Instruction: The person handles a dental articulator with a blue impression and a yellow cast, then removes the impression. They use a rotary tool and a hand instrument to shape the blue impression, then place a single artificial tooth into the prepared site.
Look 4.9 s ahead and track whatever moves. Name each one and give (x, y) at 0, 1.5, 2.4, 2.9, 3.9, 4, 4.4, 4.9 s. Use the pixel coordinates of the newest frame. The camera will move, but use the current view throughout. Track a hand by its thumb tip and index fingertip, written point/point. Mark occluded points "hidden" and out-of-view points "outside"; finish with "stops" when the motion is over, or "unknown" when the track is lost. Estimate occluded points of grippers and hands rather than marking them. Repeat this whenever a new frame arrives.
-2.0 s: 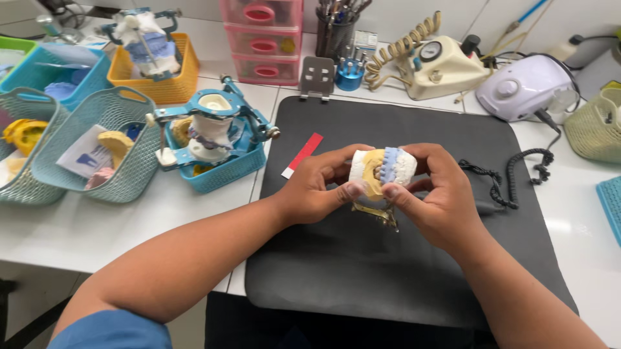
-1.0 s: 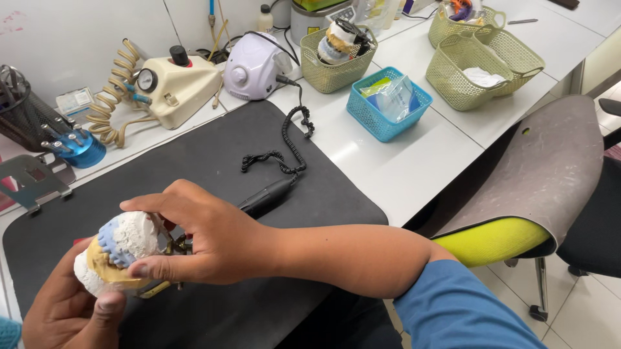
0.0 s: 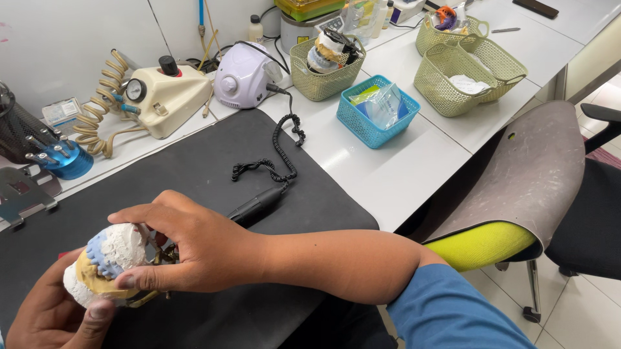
small brass articulator with dental casts: (115, 266) (9, 293) outside outside (2, 276) outside (0, 269) (14, 264)
small blue plastic basket: (377, 113) (286, 106) (177, 328) stops
bunch of plastic packets: (379, 105) (275, 85) (135, 337) outside outside (152, 347) (166, 337) (189, 324)
left hand: (108, 290)/(84, 254) outside outside outside outside outside outside outside/(6, 247)
right hand: (123, 293)/(121, 225) (263, 142)/(265, 117) outside outside outside outside outside/(77, 335) (152, 306)/(79, 336)

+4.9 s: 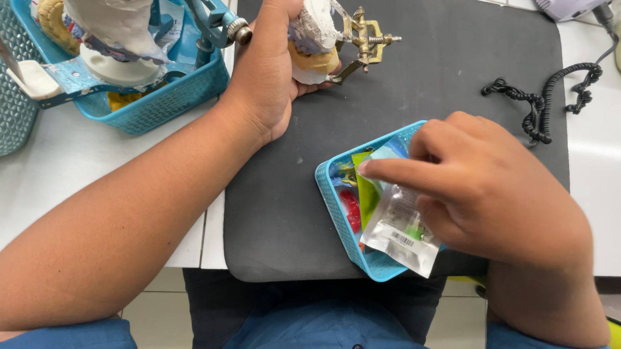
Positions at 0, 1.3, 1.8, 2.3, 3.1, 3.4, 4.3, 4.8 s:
small brass articulator with dental casts: (332, 41) (343, 42) (388, 78) (442, 227) (415, 228) outside outside outside
small blue plastic basket: (380, 202) (380, 202) (380, 202) (380, 202) (368, 213) (591, 198) outside outside
bunch of plastic packets: (396, 215) (426, 215) (376, 216) (376, 216) (376, 216) (547, 184) outside outside
teal articulator with blue upper cast: (116, 41) (116, 41) (116, 41) (116, 41) (116, 41) (116, 41) (116, 41) (132, 22)
left hand: (294, 6)/(322, 14) outside/(332, 25) (351, 50)/(381, 41) (452, 238)/(420, 182) (380, 145)/(389, 127) (342, 78)/(356, 82) unknown
right hand: (429, 192)/(373, 169) (432, 181)/(409, 163) (477, 163)/(548, 44) (478, 272)/(465, 181) (454, 221)/(425, 191) outside outside (244, 100)/(274, 28)

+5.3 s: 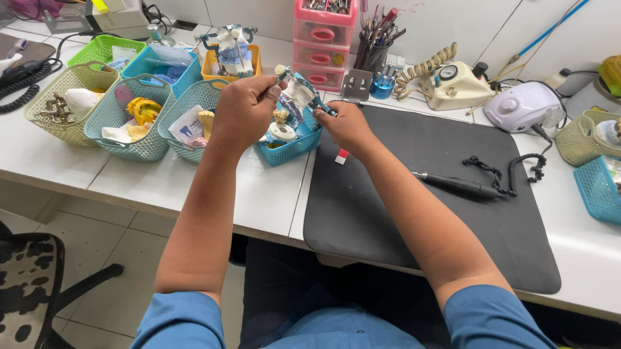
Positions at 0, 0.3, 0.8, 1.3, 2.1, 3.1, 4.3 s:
teal articulator with blue upper cast: (299, 102) (290, 87) (333, 42) (429, 94) (400, 111) (396, 115) (382, 134)
yellow lower cast on white plaster base: (263, 115) (263, 115) (263, 115) (289, 98) (338, 65) (383, 142) (385, 150)
left hand: (279, 86)/(283, 82) (272, 59)/(278, 60) (267, 31)/(285, 34) (260, 110)/(262, 102) (329, 57)/(320, 53) (382, 129)/(381, 121) (373, 171)/(373, 119)
right hand: (307, 105)/(311, 115) (306, 89)/(308, 95) (356, 47)/(352, 49) (436, 103)/(429, 107) (422, 115)/(417, 118) (418, 117)/(416, 119) (417, 122)/(420, 119)

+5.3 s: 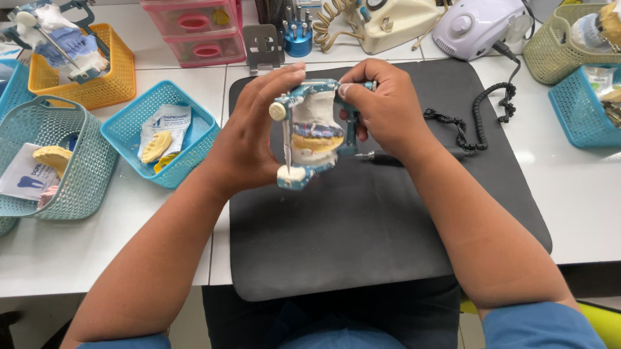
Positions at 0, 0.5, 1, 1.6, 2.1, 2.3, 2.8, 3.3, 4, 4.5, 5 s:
teal articulator with blue upper cast: (312, 126) (319, 146) (300, 131) (307, 136) (309, 140) (310, 141) (312, 143) (307, 146) (305, 145) (303, 147) (301, 128)
yellow lower cast on white plaster base: (316, 147) (316, 169) (297, 153) (303, 157) (305, 161) (306, 162) (308, 165) (314, 163) (309, 164) (310, 165) (312, 143)
left hand: (312, 171)/(300, 78) (329, 188)/(322, 102) (320, 169)/(295, 85) (325, 170)/(301, 101) (332, 178)/(307, 108) (333, 178)/(307, 107) (338, 187)/(304, 105) (317, 180)/(290, 98) (313, 187)/(292, 99) (276, 145)/(299, 108) (275, 122)/(283, 92)
right hand: (343, 90)/(342, 89) (326, 100)/(330, 82) (311, 169)/(305, 76) (307, 149)/(303, 86) (306, 168)/(300, 88) (307, 171)/(300, 91) (316, 189)/(303, 100) (295, 170)/(316, 88) (295, 170)/(323, 103) (303, 167)/(319, 119) (315, 157)/(314, 103)

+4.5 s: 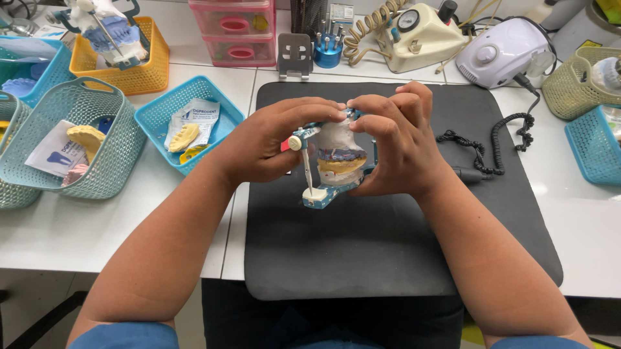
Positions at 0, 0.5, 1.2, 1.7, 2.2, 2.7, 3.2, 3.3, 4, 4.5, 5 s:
teal articulator with blue upper cast: (336, 152) (335, 134) (317, 131) (307, 183) (311, 194) (304, 196) (314, 202) (315, 203) (330, 161) (333, 143) (330, 149)
yellow lower cast on white plaster base: (341, 170) (343, 150) (323, 144) hidden hidden hidden hidden hidden hidden hidden hidden
small blue plastic basket: (189, 123) (189, 123) (189, 123) (181, 124) (164, 122) (165, 121) (133, 140) (133, 140) (172, 144) (178, 134) (190, 125)
yellow dental impression: (193, 153) (193, 153) (193, 153) (193, 153) (193, 153) (193, 153) (193, 153) (193, 153) (193, 153) (179, 175) (184, 158)
left hand: (308, 148)/(338, 115) (310, 126)/(324, 98) (317, 136)/(324, 108) (311, 150)/(333, 138) (318, 161)/(339, 148) (311, 163)/(329, 156) (323, 184)/(338, 180) (325, 183)/(339, 178) (334, 172)/(341, 161) (350, 155)/(355, 133) (343, 156)/(352, 134)
right hand: (330, 172)/(358, 126) (341, 164)/(353, 112) (241, 79)/(228, 77) (216, 131)/(213, 129) (193, 134)/(183, 124) (188, 123)/(181, 119) (184, 162)/(168, 171) (192, 148)/(182, 158) (211, 172)/(208, 164) (205, 156)/(195, 162) (201, 152)/(185, 155)

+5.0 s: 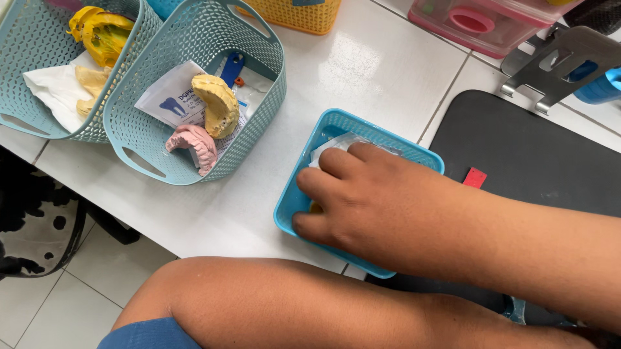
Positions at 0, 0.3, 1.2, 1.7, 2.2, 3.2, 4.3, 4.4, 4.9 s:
teal articulator with blue upper cast: (534, 315) (554, 330) outside outside outside (568, 332) outside outside outside
small blue plastic basket: (354, 192) (345, 204) (339, 249) stops
yellow dental impression: (315, 207) (321, 217) (340, 253) stops
left hand: outside/(602, 343) outside outside outside (618, 302)/(581, 277) (620, 300)/(574, 250) outside/(617, 277) outside/(619, 279) outside
right hand: (348, 230)/(323, 219) (330, 248)/(329, 242) outside outside outside outside outside outside outside

